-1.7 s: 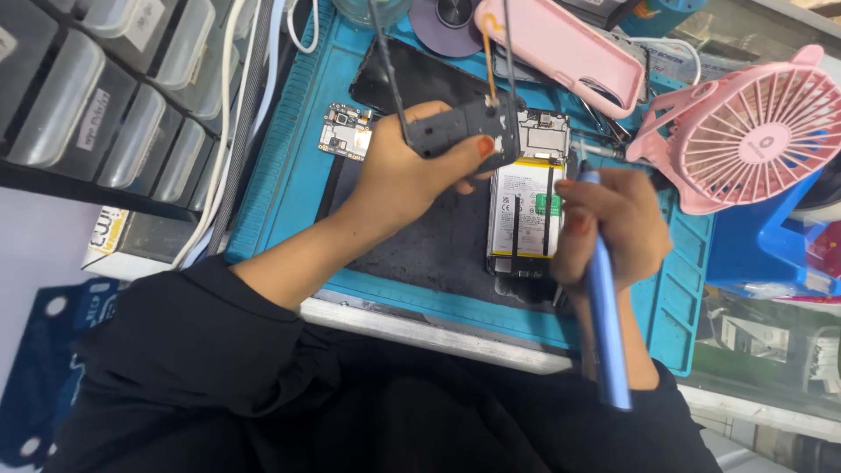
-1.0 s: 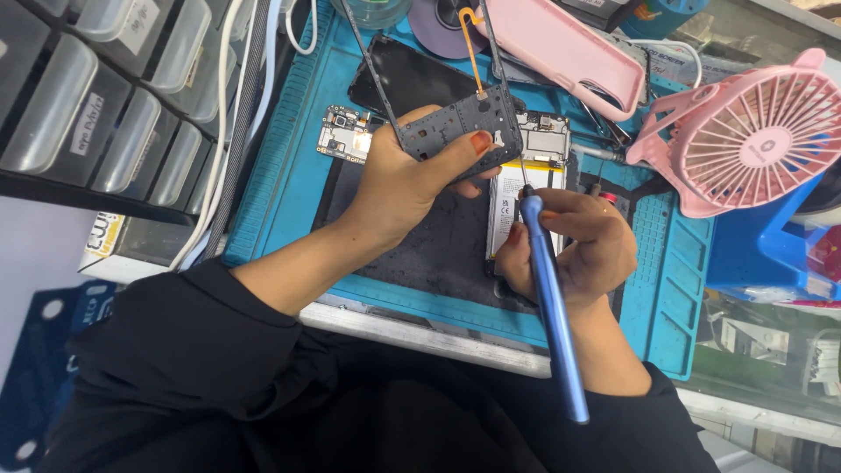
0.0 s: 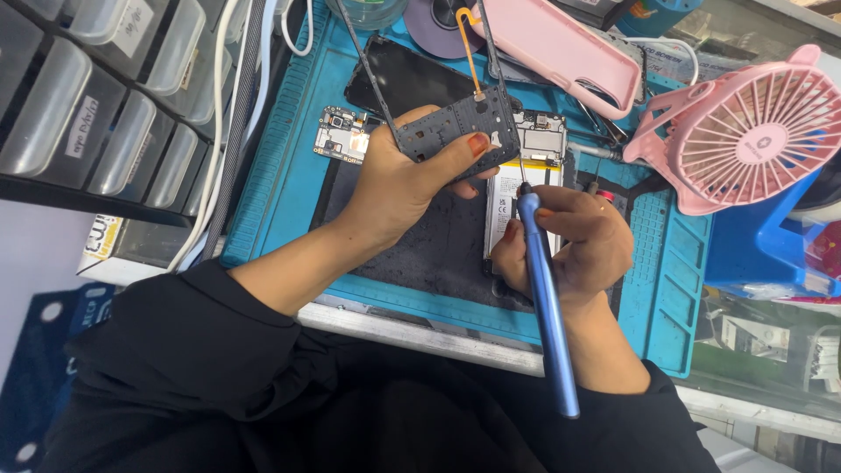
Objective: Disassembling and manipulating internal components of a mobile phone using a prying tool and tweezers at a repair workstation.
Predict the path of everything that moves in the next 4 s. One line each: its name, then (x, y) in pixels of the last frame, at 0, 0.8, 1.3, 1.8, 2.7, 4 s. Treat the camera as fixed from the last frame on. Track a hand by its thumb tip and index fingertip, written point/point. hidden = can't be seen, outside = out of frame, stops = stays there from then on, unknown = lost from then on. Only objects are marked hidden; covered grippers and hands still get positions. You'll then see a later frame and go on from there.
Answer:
blue pen-shaped rotary tool: (548, 300) (545, 296) (546, 299) (551, 292) (562, 294) (565, 295)
right hand: (513, 218)/(540, 224) (512, 218)/(540, 222) (514, 218)/(542, 223) (518, 211)/(549, 216) (516, 214)/(556, 214) (520, 215)/(558, 213)

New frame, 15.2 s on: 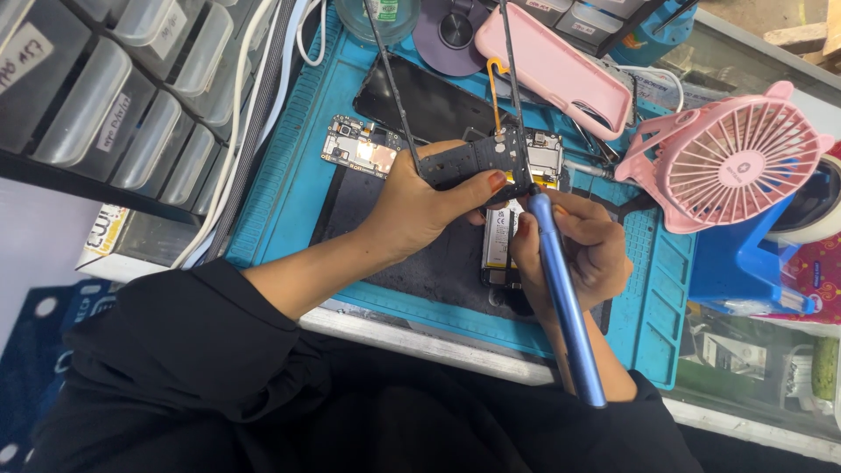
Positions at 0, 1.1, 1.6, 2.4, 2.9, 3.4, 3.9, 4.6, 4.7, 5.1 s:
blue pen-shaped rotary tool: (566, 297) (566, 296) (568, 297) (566, 294) (567, 297) (565, 296) (563, 297) (622, 307) (619, 302) (588, 296)
left hand: (502, 177)/(503, 178) (503, 179)/(504, 180) (503, 178)/(505, 176) (505, 180)/(507, 178) (504, 181)/(506, 179) (503, 179)/(505, 177) (505, 181)/(503, 184) (489, 191)/(495, 180) (486, 182)/(492, 154) (487, 168)/(505, 143)
right hand: (522, 210)/(553, 209) (523, 209)/(551, 213) (524, 209)/(555, 217) (524, 205)/(552, 215) (525, 209)/(554, 216) (524, 209)/(554, 216) (525, 208)/(557, 213) (648, 287)/(562, 244) (646, 276)/(559, 234) (558, 244)/(536, 225)

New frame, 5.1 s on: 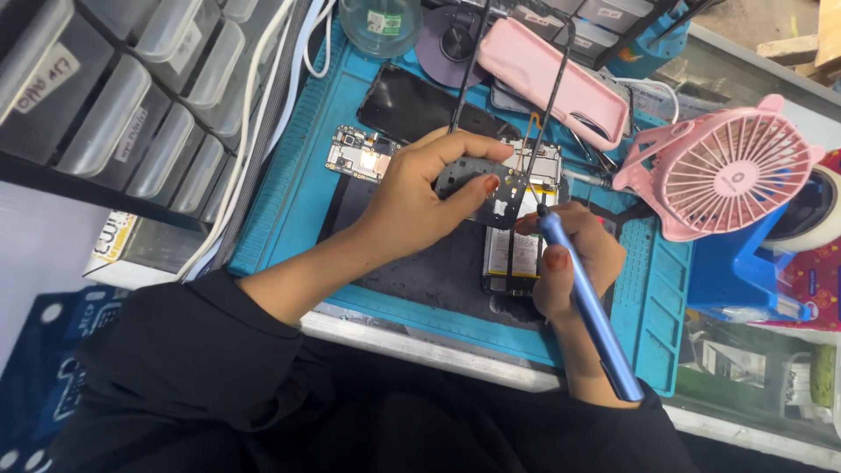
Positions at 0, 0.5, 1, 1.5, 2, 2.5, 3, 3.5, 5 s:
black phone midframe with orange flex cable: (481, 181) (486, 180) (473, 157) (472, 153) (466, 148) (432, 108) (442, 110) (465, 151) (493, 205)
blue pen-shaped rotary tool: (589, 302) (642, 299) (626, 292) (646, 293) (648, 299) (597, 285) (565, 287) (617, 307) (577, 303)
left hand: (489, 178)/(507, 153) (499, 188)/(457, 69) (487, 169)/(440, 55) (480, 161)/(436, 48) (473, 157)/(430, 46) (444, 111)/(372, 11) (451, 115)/(412, 21) (478, 156)/(489, 90) (502, 227)/(531, 185)
right hand: (558, 252)/(536, 233) (626, 222)/(641, 209) (582, 231)/(603, 215) (611, 240)/(584, 211) (600, 228)/(639, 221) (549, 224)/(549, 211) (524, 206)/(526, 215) (592, 242)/(631, 226) (523, 246)/(553, 244)

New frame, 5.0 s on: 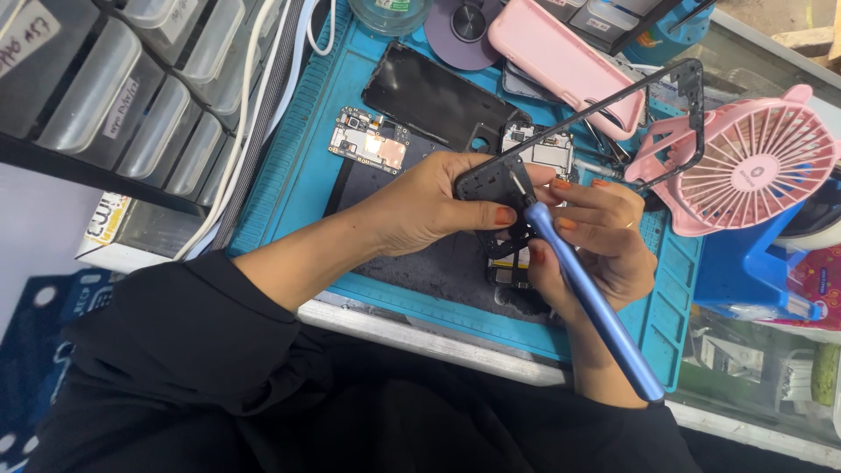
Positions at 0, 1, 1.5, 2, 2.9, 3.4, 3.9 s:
black phone midframe with orange flex cable: (506, 194) (513, 177) (499, 170) (513, 161) (531, 159) stops
blue pen-shaped rotary tool: (591, 298) (591, 290) (587, 289) (610, 268) (582, 263) (580, 267) (583, 271)
left hand: (515, 218)/(546, 175) (511, 184)/(527, 151) (500, 145)/(517, 145) (506, 157)/(522, 146) (526, 172)/(545, 148) (519, 178)/(538, 156) (531, 179)/(548, 155)
right hand: (537, 238)/(569, 237) (536, 220)/(567, 219) (538, 218)/(578, 220) (564, 218)/(582, 198) (528, 214)/(553, 208) (531, 215)/(554, 212) (533, 219)/(556, 213)

